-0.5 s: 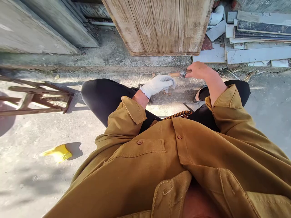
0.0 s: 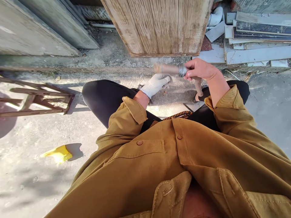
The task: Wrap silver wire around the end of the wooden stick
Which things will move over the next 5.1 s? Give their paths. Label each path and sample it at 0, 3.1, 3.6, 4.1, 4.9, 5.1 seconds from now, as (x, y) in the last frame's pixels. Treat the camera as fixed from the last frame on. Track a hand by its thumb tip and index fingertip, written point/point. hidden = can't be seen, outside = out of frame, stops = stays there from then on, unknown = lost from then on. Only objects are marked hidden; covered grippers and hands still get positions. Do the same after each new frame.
thick bent wooden stick: (186, 71) (187, 60) (188, 86) (182, 75) (185, 75) (189, 56)
thin reddish-brown stick: (165, 91) hidden hidden hidden hidden (180, 92)
silver wire: (182, 71) (181, 53) (183, 87) (176, 74) (180, 74) (186, 48)
left hand: (171, 79)/(171, 82) (172, 86)/(172, 88) (166, 88)/(170, 87) (176, 82)/(179, 79) unknown
right hand: (180, 76)/(185, 75) (179, 62)/(184, 66) (187, 92)/(190, 91) (176, 79)/(183, 78) (179, 79)/(185, 78) (182, 54)/(187, 61)

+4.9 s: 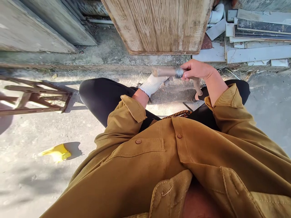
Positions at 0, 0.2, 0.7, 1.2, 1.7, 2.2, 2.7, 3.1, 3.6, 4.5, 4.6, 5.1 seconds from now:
thick bent wooden stick: (184, 73) (189, 54) (189, 82) (186, 66) (183, 70) (188, 65) (186, 74) (188, 55) (186, 73) (183, 80) (181, 73) (181, 68)
thin reddish-brown stick: hidden (179, 91) (157, 97) (179, 96) (176, 84) (169, 89) (169, 90) (169, 86) (173, 89) hidden hidden hidden
silver wire: (179, 73) (185, 46) (185, 84) (181, 64) (177, 68) (183, 64) (181, 74) (184, 47) (181, 73) (177, 81) (176, 72) (175, 66)
right hand: (178, 78)/(185, 77) (181, 52)/(187, 59) (188, 87)/(190, 83) (179, 72)/(185, 72) (177, 77)/(183, 76) (183, 70)/(189, 69) (181, 81)/(185, 79) (179, 50)/(186, 58) (185, 76)/(187, 74) (180, 87)/(183, 86) (177, 79)/(182, 78) (174, 73)/(181, 74)

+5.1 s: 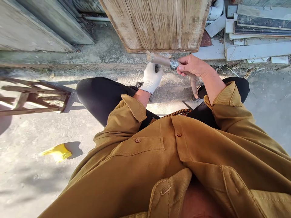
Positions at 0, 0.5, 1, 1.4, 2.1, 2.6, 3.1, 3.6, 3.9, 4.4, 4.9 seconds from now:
thick bent wooden stick: (180, 66) (181, 66) (186, 87) (175, 62) (158, 74) (160, 80) (186, 84) stops
thin reddish-brown stick: hidden (167, 99) (156, 96) (166, 88) (171, 69) (190, 65) (177, 65) (175, 44) (169, 71) (176, 34) (173, 75)
silver wire: (174, 64) (175, 63) (182, 90) (169, 60) (149, 62) (159, 79) hidden hidden hidden hidden hidden
left hand: (164, 73)/(163, 70) (172, 81)/(174, 82) (172, 84)/(173, 85) (167, 64)/(168, 64) (158, 49)/(166, 62) (167, 70)/(164, 73) unknown
right hand: (173, 71)/(181, 72) (176, 68)/(181, 71) (187, 90)/(190, 88) (170, 66)/(172, 68) (164, 77)/(165, 77) (183, 61)/(182, 62) (169, 61)/(171, 65) (175, 49)/(177, 54) (171, 76)/(174, 74) (177, 41)/(177, 44) (178, 77)/(176, 79)

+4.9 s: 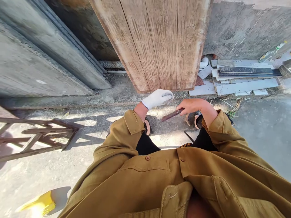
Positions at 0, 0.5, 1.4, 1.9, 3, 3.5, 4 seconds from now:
thin reddish-brown stick: (177, 112) (178, 86) (178, 91) (182, 99) (182, 95) (187, 95) (188, 106)
left hand: (172, 97)/(173, 99) (172, 99)/(172, 101) (172, 100)/(173, 101) (172, 104)/(173, 106) (167, 106)/(167, 106) (174, 106)/(175, 108) (178, 111)/(178, 111)
right hand: (181, 114)/(180, 115) (178, 90)/(180, 92) (179, 96)/(179, 95) (186, 101)/(186, 101) (185, 98)/(185, 97) (186, 101)/(188, 102) (191, 109)/(192, 110)

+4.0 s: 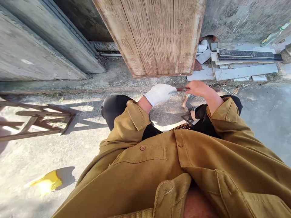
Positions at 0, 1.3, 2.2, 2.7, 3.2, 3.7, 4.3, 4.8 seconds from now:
thin reddish-brown stick: (184, 89) (181, 98) (181, 108) (187, 92) (183, 85) (188, 79) (187, 76) (186, 100)
silver wire: hidden (181, 98) (182, 107) (188, 91) (185, 86) (188, 79) (187, 77) (187, 99)
right hand: (187, 93)/(188, 94) (183, 95)/(183, 95) (189, 110)/(190, 109) (191, 95)/(194, 95) (185, 94)/(185, 92) (187, 84)/(191, 86) (183, 85)/(187, 86) (189, 101)/(191, 102)

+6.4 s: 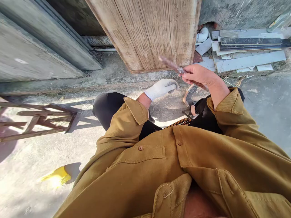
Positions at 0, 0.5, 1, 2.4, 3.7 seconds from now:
thin reddish-brown stick: (181, 71) (187, 86) (177, 80) (184, 80) (180, 114)
silver wire: (181, 71) (187, 86) (177, 80) (185, 80) (180, 113)
right hand: (179, 80)/(182, 81) (190, 88)/(191, 88) (180, 88)/(184, 87) (187, 83)/(189, 85) (187, 114)/(189, 114)

